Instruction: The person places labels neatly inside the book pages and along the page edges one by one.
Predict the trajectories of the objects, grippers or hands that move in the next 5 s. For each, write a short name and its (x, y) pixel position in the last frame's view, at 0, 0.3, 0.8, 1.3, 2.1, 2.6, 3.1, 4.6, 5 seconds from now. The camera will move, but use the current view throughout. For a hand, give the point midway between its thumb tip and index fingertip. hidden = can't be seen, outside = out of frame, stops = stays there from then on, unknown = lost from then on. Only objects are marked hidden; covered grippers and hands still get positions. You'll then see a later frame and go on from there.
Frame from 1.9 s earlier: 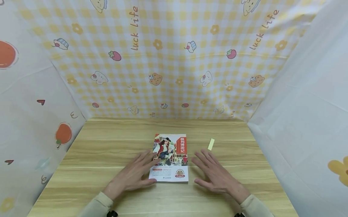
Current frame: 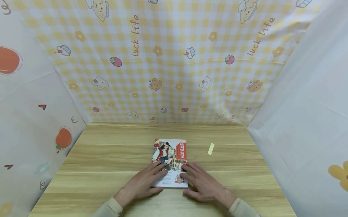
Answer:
right hand: (179, 184) (179, 184) (179, 183) (179, 183) (179, 183) (180, 184) (181, 185) (179, 178) (179, 177)

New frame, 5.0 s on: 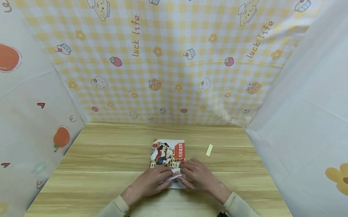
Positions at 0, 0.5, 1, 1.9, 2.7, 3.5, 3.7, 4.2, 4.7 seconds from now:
illustrated paperback book: (167, 163) (168, 163) (168, 163) (168, 162) (166, 162) (162, 161) (160, 161) (158, 161) (156, 161)
left hand: (171, 179) (171, 178) (169, 175) (165, 167) (156, 166) (144, 168) (142, 168) (138, 169) (133, 170)
right hand: (177, 177) (178, 173) (181, 172) (176, 176) (174, 179) stops

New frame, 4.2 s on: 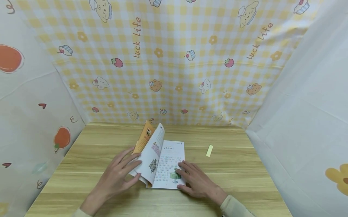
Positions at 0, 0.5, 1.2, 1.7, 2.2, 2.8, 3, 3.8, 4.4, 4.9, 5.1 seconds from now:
illustrated paperback book: (159, 161) (156, 161) (154, 162) stops
left hand: (138, 169) (134, 170) (135, 171) (143, 166) (150, 166) (152, 166) (152, 167) (154, 175) (154, 176) unknown
right hand: (174, 180) (174, 179) (174, 179) (175, 180) (174, 179) (174, 179) (174, 179) (175, 179) (178, 179) (187, 176) (192, 174)

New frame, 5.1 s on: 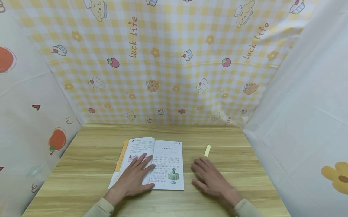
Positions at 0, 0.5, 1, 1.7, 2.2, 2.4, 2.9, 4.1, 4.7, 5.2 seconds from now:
right hand: (190, 174) (202, 163) (206, 157) (206, 151) (205, 149) (205, 151) (204, 152) (205, 150) stops

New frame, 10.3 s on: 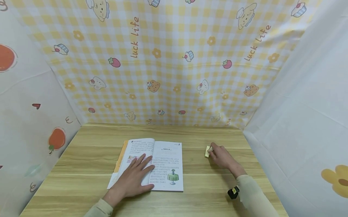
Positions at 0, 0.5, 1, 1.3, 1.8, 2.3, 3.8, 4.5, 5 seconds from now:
yellow sticky label strip: (209, 151) (209, 151) (209, 151) (209, 151) (209, 151) (209, 152) (204, 150) (200, 151) (196, 153)
right hand: (209, 154) (209, 154) (209, 154) (209, 154) (209, 154) (209, 153) (201, 150) (196, 151) (192, 155)

